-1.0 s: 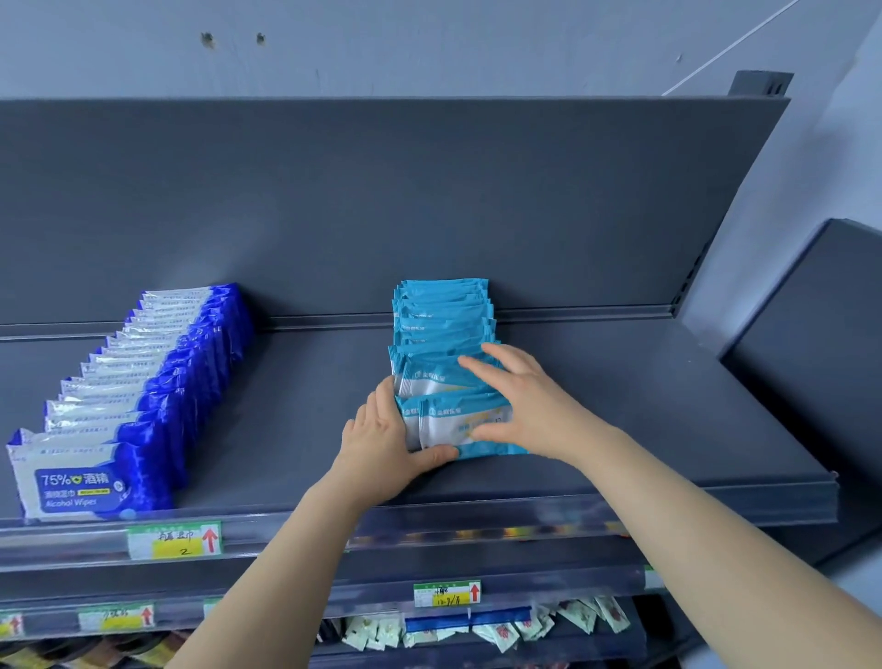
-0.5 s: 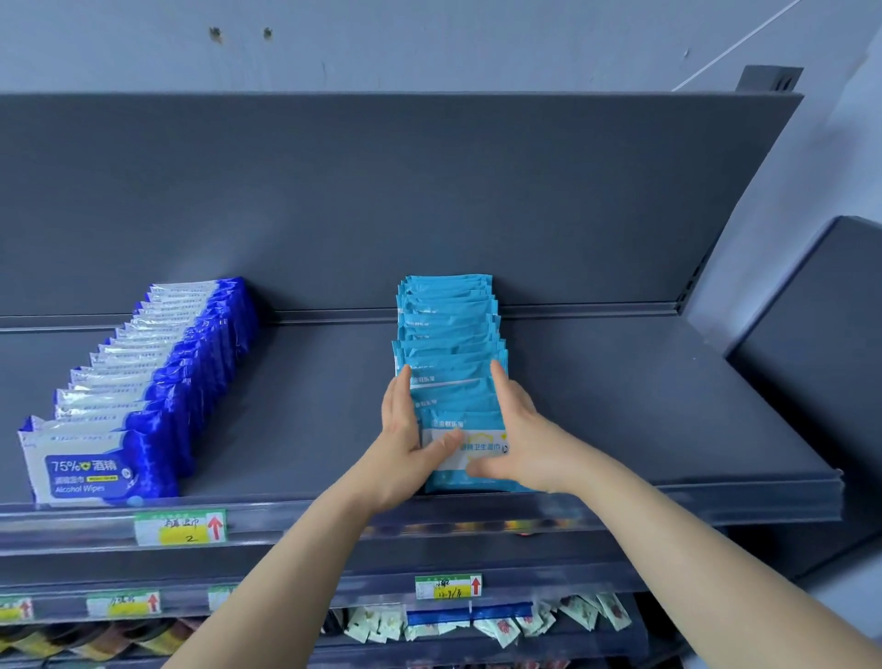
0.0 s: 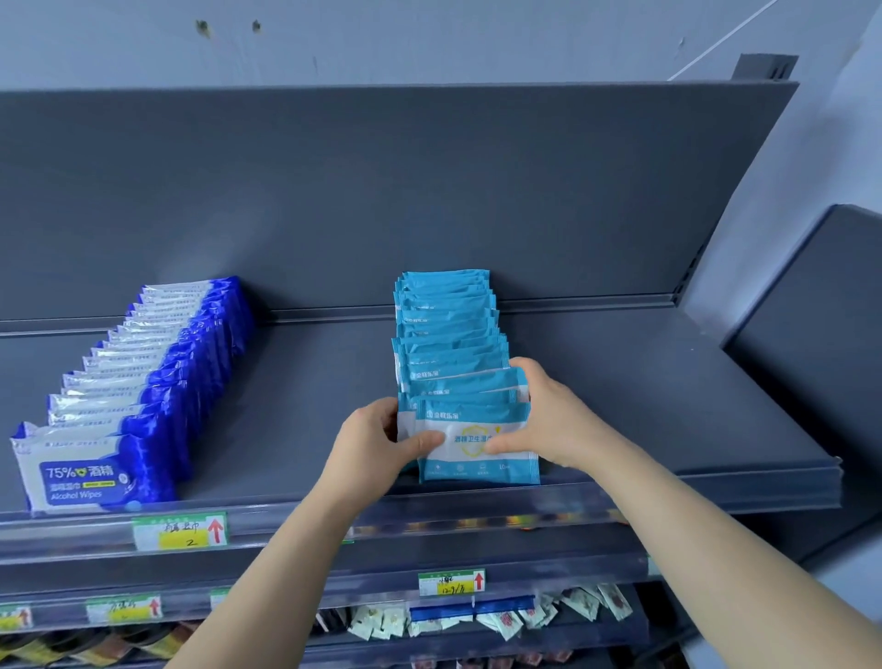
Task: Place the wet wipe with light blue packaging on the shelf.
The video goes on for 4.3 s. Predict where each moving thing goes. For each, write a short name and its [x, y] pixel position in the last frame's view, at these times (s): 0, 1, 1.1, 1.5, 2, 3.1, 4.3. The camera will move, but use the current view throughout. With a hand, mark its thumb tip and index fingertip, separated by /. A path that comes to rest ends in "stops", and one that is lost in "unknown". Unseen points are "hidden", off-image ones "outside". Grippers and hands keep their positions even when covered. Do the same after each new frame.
left hand: [440, 434]/[427, 419] outside outside unknown
right hand: [482, 450]/[500, 362] outside outside unknown

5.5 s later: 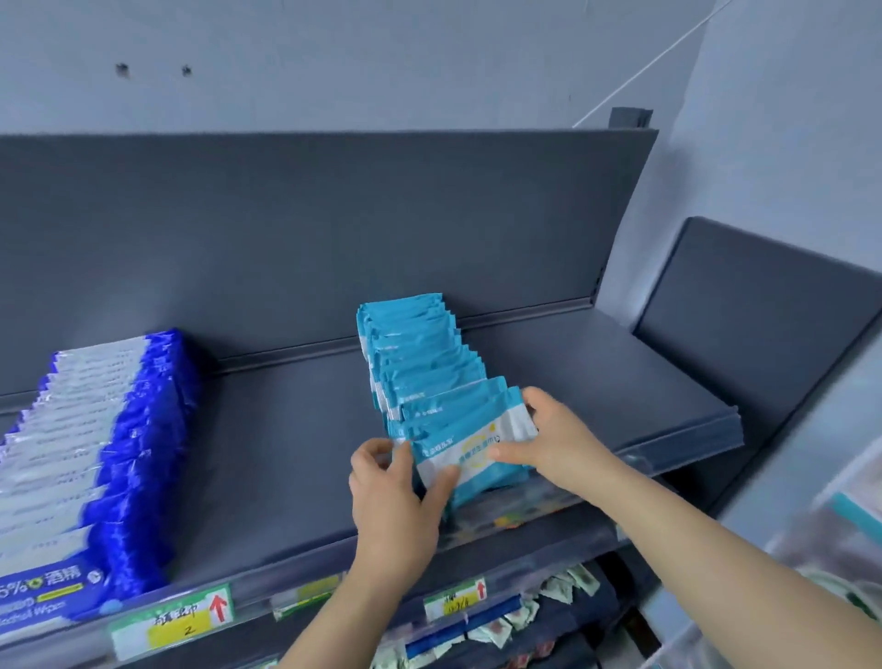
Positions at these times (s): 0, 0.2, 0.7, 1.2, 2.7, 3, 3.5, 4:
light blue wet wipe pack: [475, 448] [470, 442] [468, 453] [471, 463] [471, 466] [471, 466] [471, 466] [465, 461]
left hand: [450, 461]/[425, 456] [448, 451]/[428, 452] [455, 473]/[399, 422] [448, 429]/[427, 410] [374, 330]/[357, 342] [384, 320]/[385, 322] [393, 375]/[364, 377] [444, 441]/[429, 423]
right hand: [486, 449]/[499, 411] [481, 444]/[498, 404] [478, 472]/[484, 380] [479, 454]/[493, 361] [453, 317]/[466, 315] [425, 305]/[418, 316] [467, 338]/[449, 357] [482, 406]/[466, 400]

